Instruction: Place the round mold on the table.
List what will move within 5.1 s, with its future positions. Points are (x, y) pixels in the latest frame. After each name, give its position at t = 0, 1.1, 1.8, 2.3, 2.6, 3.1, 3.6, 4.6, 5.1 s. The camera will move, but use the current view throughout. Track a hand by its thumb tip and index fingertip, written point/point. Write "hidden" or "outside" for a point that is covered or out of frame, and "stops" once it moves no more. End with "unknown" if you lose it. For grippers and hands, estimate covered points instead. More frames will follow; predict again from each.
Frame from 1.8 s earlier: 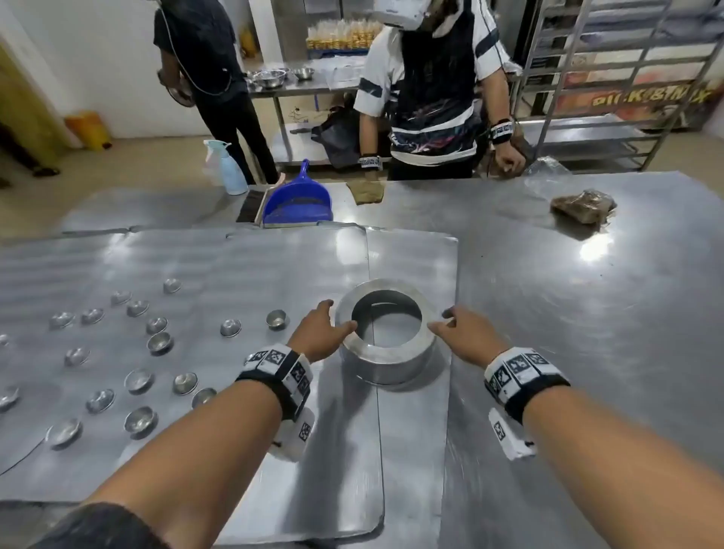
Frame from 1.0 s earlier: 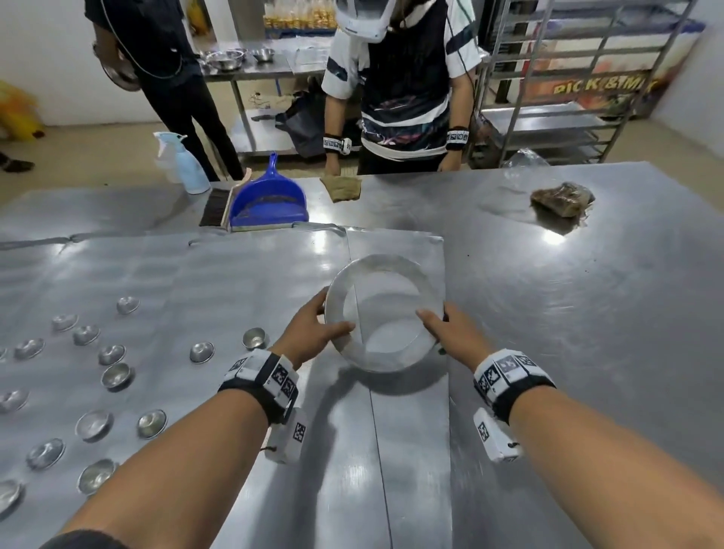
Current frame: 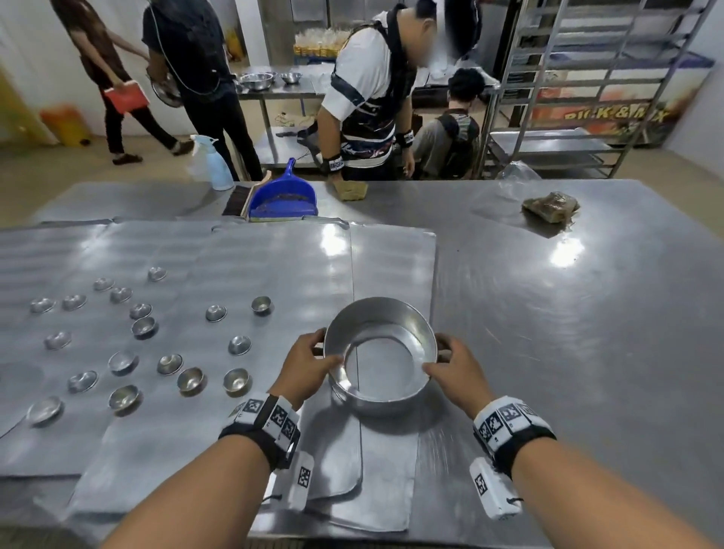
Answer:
round metal mold ring: (380, 354) (405, 358) stops
flat round metal disc: (16, 398) (16, 398) (16, 398) outside outside outside outside (2, 408) outside
small metal cup: outside outside outside outside outside outside outside (44, 354) (45, 358)
left hand: (341, 357)/(342, 336) (247, 358)/(248, 355) outside outside outside outside outside outside outside
right hand: (424, 368)/(428, 342) (298, 336)/(306, 331) (3, 405)/(22, 403) (6, 400)/(34, 384) (8, 390)/(19, 376) outside outside (14, 367)/(38, 346) outside

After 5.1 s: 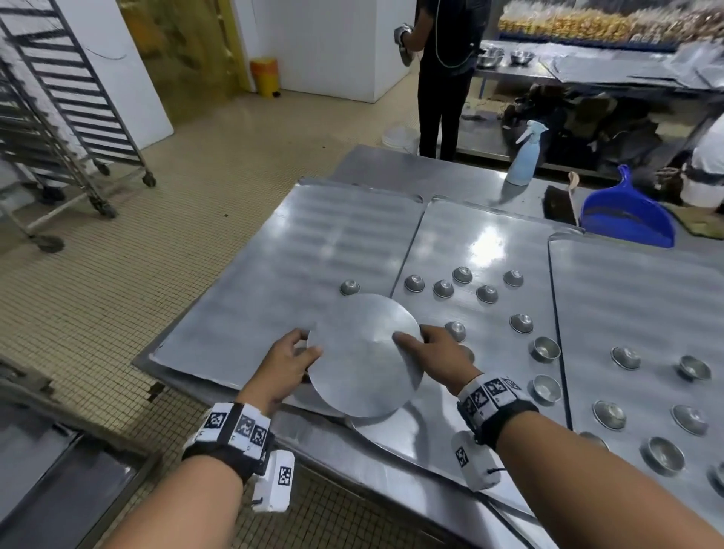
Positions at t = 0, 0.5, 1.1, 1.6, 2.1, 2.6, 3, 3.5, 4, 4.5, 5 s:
flat round metal disc: (364, 355) (426, 315) (717, 447) outside outside outside outside outside outside outside outside
left hand: (321, 345)/(321, 343) (361, 307)/(371, 308) (631, 389)/(621, 357) outside outside outside outside outside outside outside outside
right hand: (397, 334)/(406, 349) (471, 326)/(473, 334) outside outside outside outside outside outside outside outside outside

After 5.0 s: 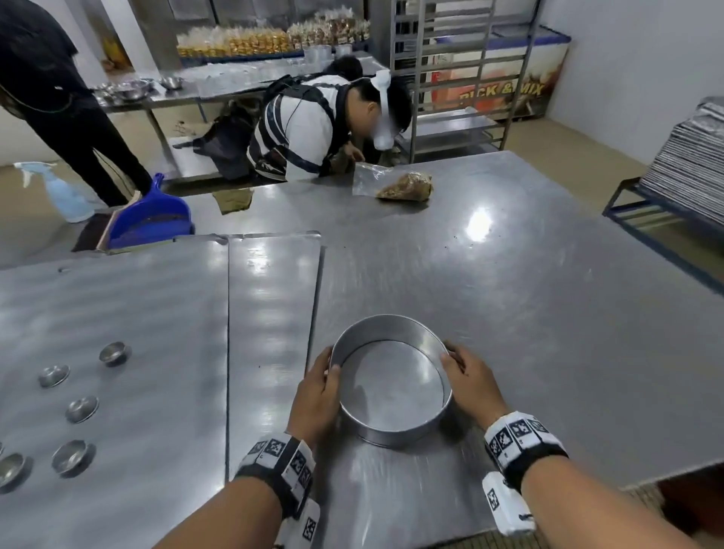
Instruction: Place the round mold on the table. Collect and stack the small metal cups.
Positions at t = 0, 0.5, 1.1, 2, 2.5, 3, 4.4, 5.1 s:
round metal mold ring: (391, 379) (394, 367) (392, 361) (411, 359) stops
flat round metal disc: (391, 385) (396, 371) (394, 368) (365, 375) hidden hidden hidden hidden
small metal cup: (9, 471) (9, 471) (9, 471) (9, 471) (9, 471) (11, 472) outside outside
small metal cup: (70, 457) (70, 457) (70, 457) (70, 457) (75, 454) (79, 455) (89, 452) outside
left hand: (336, 363)/(338, 343) (344, 350)/(346, 334) (346, 349)/(340, 337) (43, 488)/(44, 484) outside (14, 482)/(12, 451) outside outside
right hand: (440, 354)/(433, 347) (445, 341)/(441, 335) (437, 331)/(434, 332) (136, 419)/(145, 414) (42, 483)/(67, 443) (38, 477)/(63, 431) (46, 475)/(75, 434) outside

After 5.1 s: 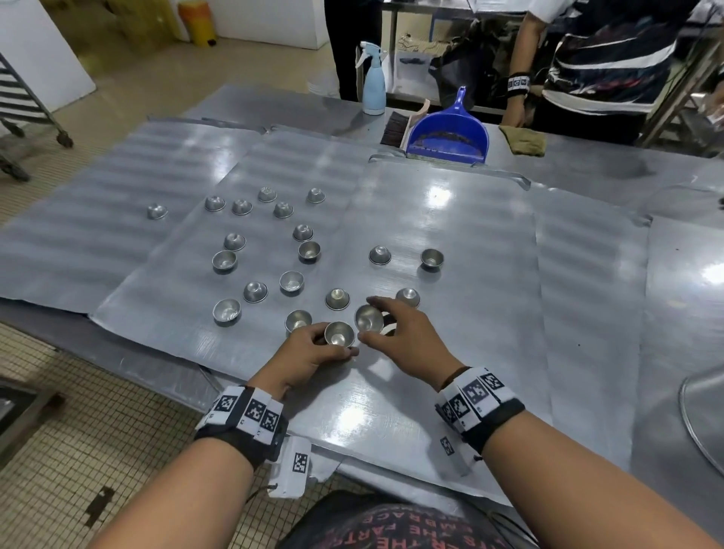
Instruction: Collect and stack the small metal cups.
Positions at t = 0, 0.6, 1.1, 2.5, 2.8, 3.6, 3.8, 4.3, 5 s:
small metal cup: (338, 335) (332, 347) (321, 342) (354, 321) (362, 318) (363, 322) (360, 323) (350, 333) (284, 360)
small metal cup: (369, 318) (336, 339) hidden hidden hidden hidden hidden hidden hidden
small metal cup: (407, 298) (407, 298) (404, 297) (417, 316) (428, 322) (430, 335) (414, 318) (355, 329) hidden
left hand: (358, 351)/(353, 338) (327, 355)/(342, 340) (324, 343)/(330, 339) (364, 334)/(365, 326) (373, 330)/(372, 324) (368, 336)/(372, 326) (362, 334)/(370, 327) (347, 343)/(358, 333) (283, 363)/(290, 356)
right hand: (361, 332)/(368, 298) (330, 357)/(334, 320) (390, 305)/(400, 282) (414, 319)/(418, 298) (418, 327)/(422, 310) (418, 339)/(427, 315) (403, 325)/(413, 299) (344, 342)/(350, 309) (357, 359)/(360, 344)

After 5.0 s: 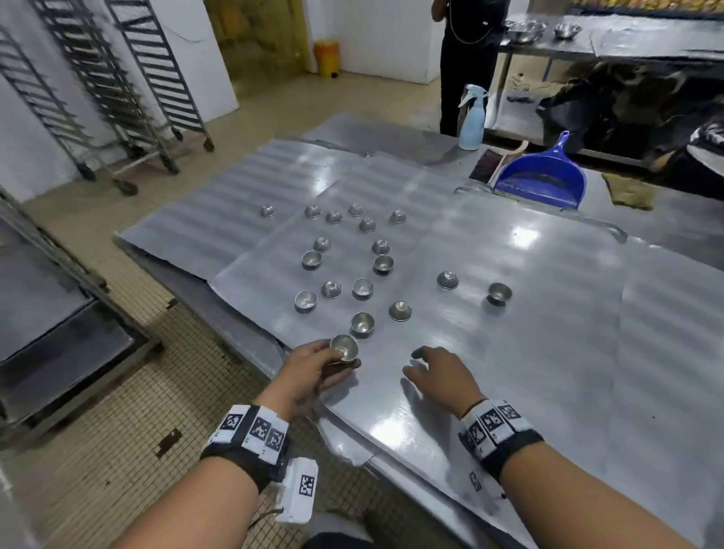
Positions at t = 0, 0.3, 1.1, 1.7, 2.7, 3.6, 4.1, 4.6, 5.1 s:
small metal cup: (344, 349) (310, 332) (315, 310) (344, 321) (335, 317) (345, 316) (353, 321) stops
small metal cup: (362, 325) (362, 325) (363, 326) (390, 333) hidden hidden hidden hidden hidden
small metal cup: (399, 310) (399, 310) (399, 310) (399, 310) (399, 310) (407, 332) (416, 339) (369, 313) (359, 320)
left hand: (343, 351)/(350, 347) (309, 336)/(316, 332) (315, 315)/(322, 315) (335, 315)/(348, 325) (336, 322)/(343, 321) (346, 322)/(351, 323) (352, 327)/(359, 328) (345, 328)/(360, 325) (344, 323)/(356, 322)
right hand: (406, 366)/(412, 355) (369, 346)/(380, 325) (355, 331)/(363, 328) (378, 336)/(389, 323) (396, 313)/(404, 301) (396, 332)/(403, 325) (401, 343)/(419, 321) (352, 322)/(367, 297) (339, 330)/(357, 305)

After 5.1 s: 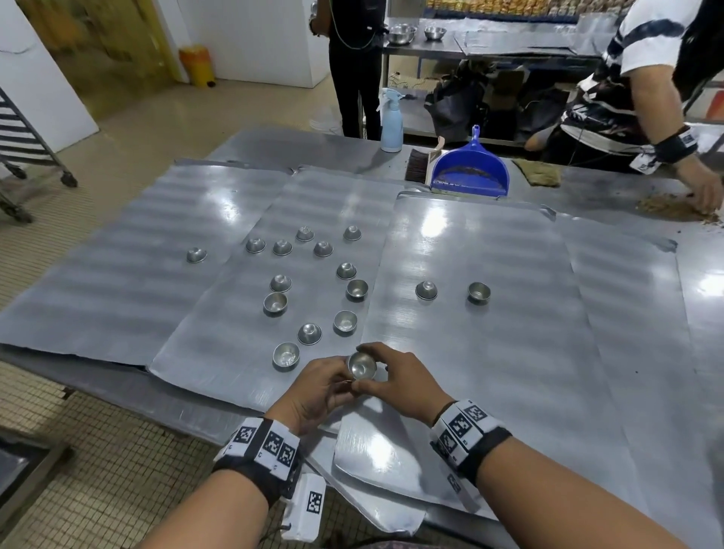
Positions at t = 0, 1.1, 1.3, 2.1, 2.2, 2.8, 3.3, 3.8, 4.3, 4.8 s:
small metal cup: (361, 367) (430, 318) (421, 325) (432, 339) (431, 341) (413, 331) (386, 329) (399, 326) (405, 339) (413, 344)
small metal cup: (478, 293) (478, 293) (477, 291) (464, 330) (451, 328) hidden hidden hidden hidden hidden
small metal cup: (425, 291) (425, 291) (425, 291) (425, 291) (425, 291) (425, 291) (427, 291) (437, 307) (468, 334) (471, 345)
left hand: (353, 374)/(367, 370) (431, 324)/(437, 324) (424, 330)/(428, 330) (433, 340)/(439, 343) (428, 337)/(435, 342) (409, 330)/(415, 333) (381, 326)/(387, 330) (401, 326)/(403, 327) (407, 341)/(411, 343) (416, 345)/(417, 348)
right hand: (352, 385)/(358, 348) (478, 295)/(490, 273) (475, 298)/(481, 277) (458, 336)/(466, 316) (444, 338)/(453, 313) (428, 321)/(433, 299) (430, 298)/(428, 275) (440, 307)/(438, 301) (465, 339)/(468, 336) (465, 351)/(478, 324)

